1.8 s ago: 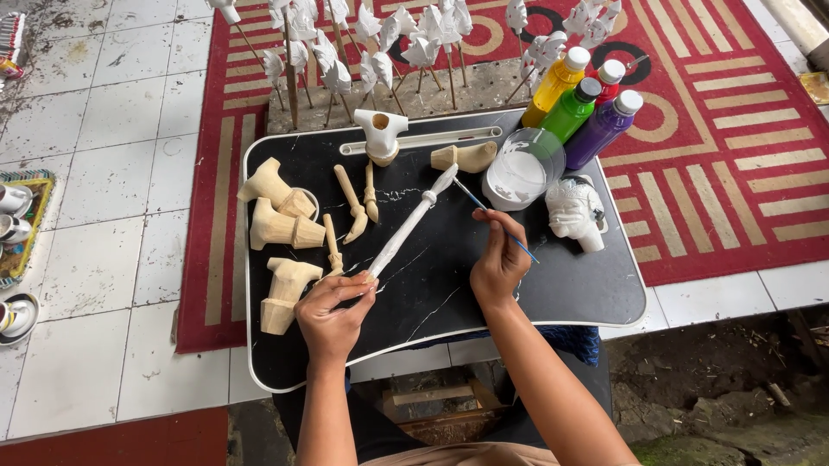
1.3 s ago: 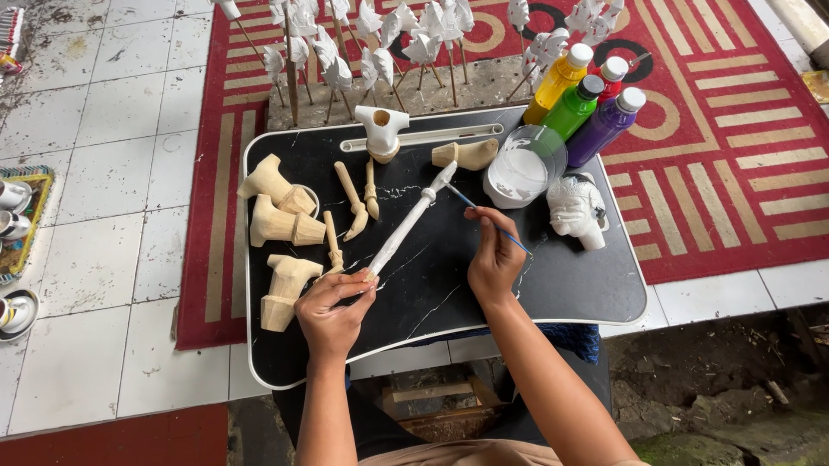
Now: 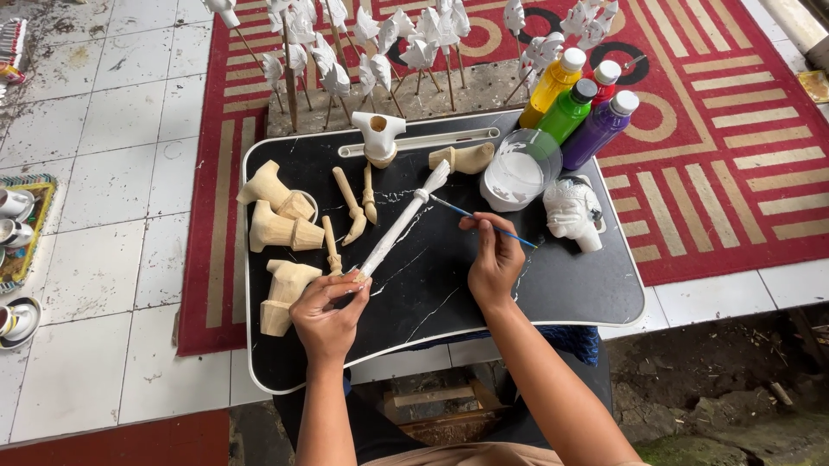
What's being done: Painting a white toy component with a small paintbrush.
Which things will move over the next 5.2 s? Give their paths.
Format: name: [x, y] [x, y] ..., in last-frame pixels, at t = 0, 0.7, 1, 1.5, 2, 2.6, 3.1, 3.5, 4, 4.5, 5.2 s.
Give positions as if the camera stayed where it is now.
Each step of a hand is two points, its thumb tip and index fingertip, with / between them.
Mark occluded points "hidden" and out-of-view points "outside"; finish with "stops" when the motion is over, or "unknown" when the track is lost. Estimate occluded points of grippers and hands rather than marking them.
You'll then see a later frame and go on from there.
small blue paintbrush: [483, 221] [544, 192] [588, 163] [554, 151] [557, 150] [600, 151] [481, 218] [467, 240] [446, 239] [441, 237] [420, 270]
right hand: [485, 220]/[475, 215] [563, 194]/[546, 190] [598, 154]/[582, 159] [547, 147]/[542, 152] [545, 150]/[538, 157] [627, 143]/[610, 146] [502, 214]/[490, 215] [480, 238]/[464, 240] [458, 233]/[441, 240] [451, 230]/[438, 240] [422, 267]/[409, 273]

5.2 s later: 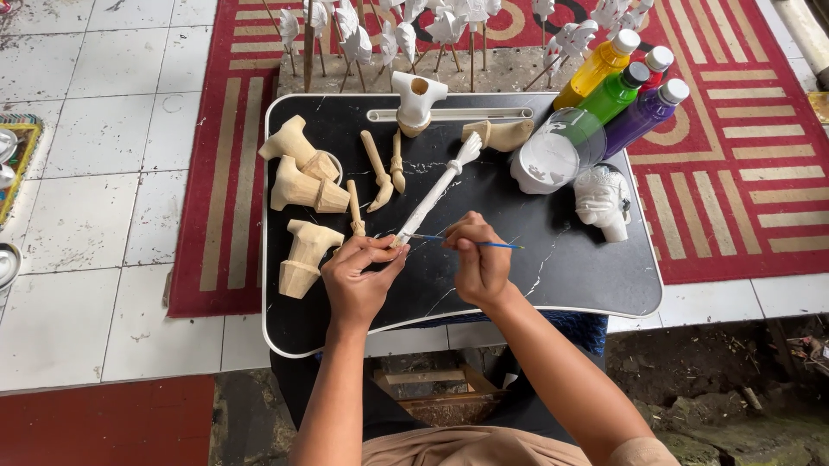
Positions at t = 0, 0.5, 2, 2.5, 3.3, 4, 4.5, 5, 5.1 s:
small blue paintbrush: [461, 241] [492, 220] [482, 238] [469, 250] [472, 246] [466, 244] [479, 229] [488, 226] [502, 215]
right hand: [466, 238]/[448, 244] [495, 216]/[474, 222] [488, 237]/[469, 239] [479, 247]/[459, 250] [480, 246]/[459, 247] [476, 243]/[454, 247] [477, 227]/[462, 228] [490, 223]/[474, 224] [503, 212]/[487, 213]

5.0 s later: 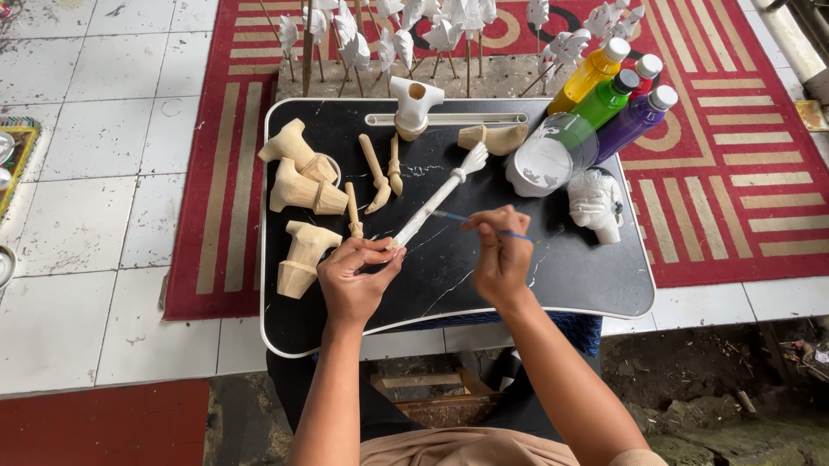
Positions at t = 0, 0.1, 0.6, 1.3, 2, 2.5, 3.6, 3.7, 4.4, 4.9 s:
small blue paintbrush: [483, 227] [497, 216] [470, 244] [475, 230] [500, 217] [507, 200] [513, 195] [503, 206] [513, 196] [471, 248]
right hand: [485, 224]/[470, 225] [498, 213]/[483, 214] [475, 240]/[455, 246] [472, 227]/[459, 230] [496, 208]/[478, 214] [507, 190]/[490, 197] [513, 189]/[499, 194] [497, 200]/[486, 206] [512, 189]/[496, 194] [467, 246]/[451, 250]

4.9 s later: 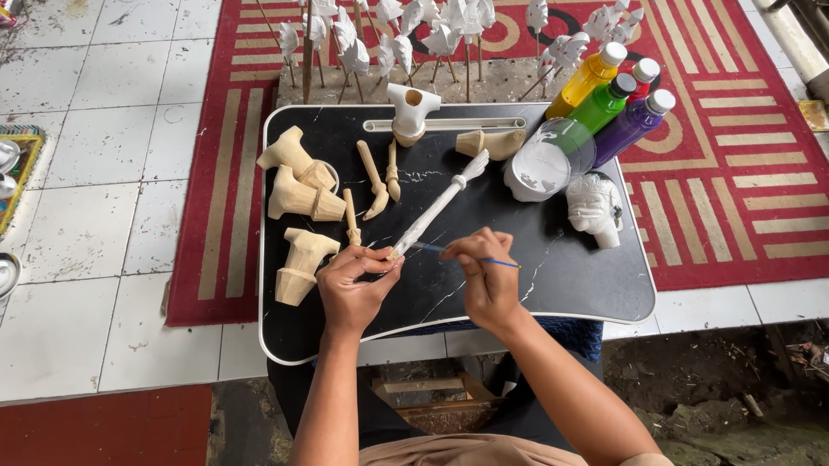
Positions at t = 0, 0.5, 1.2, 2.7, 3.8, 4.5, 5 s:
small blue paintbrush: [466, 255] [477, 237] [500, 210] [468, 244] [485, 231] [510, 212] [475, 247]
right hand: [462, 252]/[447, 256] [475, 235]/[462, 237] [500, 204]/[487, 209] [468, 238]/[452, 245] [486, 228]/[472, 229] [513, 207]/[498, 209] [481, 245]/[462, 250]

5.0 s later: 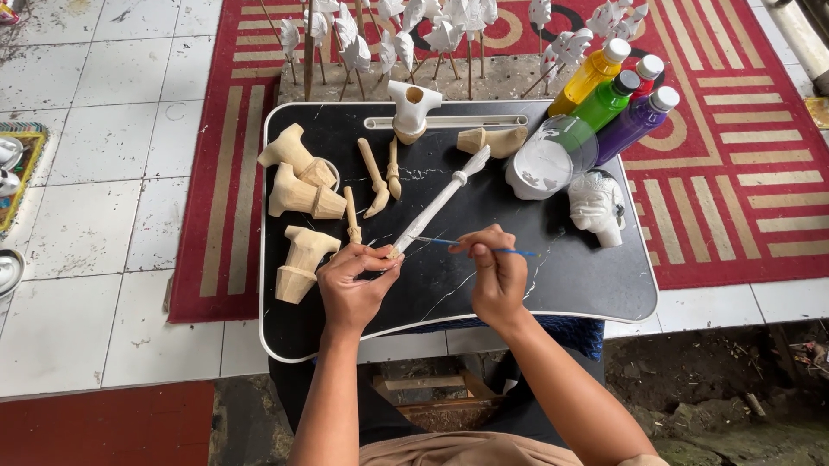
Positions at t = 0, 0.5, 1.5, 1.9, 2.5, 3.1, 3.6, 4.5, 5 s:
small blue paintbrush: [475, 246] [510, 203] [514, 209] [468, 255] [491, 221] [504, 211] [464, 264] [477, 244] [466, 254]
right hand: [481, 244]/[462, 250] [511, 197]/[496, 200] [511, 202]/[497, 204] [468, 252]/[451, 256] [484, 216]/[476, 222] [501, 206]/[489, 212] [462, 260]/[446, 264] [480, 242]/[462, 246] [468, 251]/[452, 257]

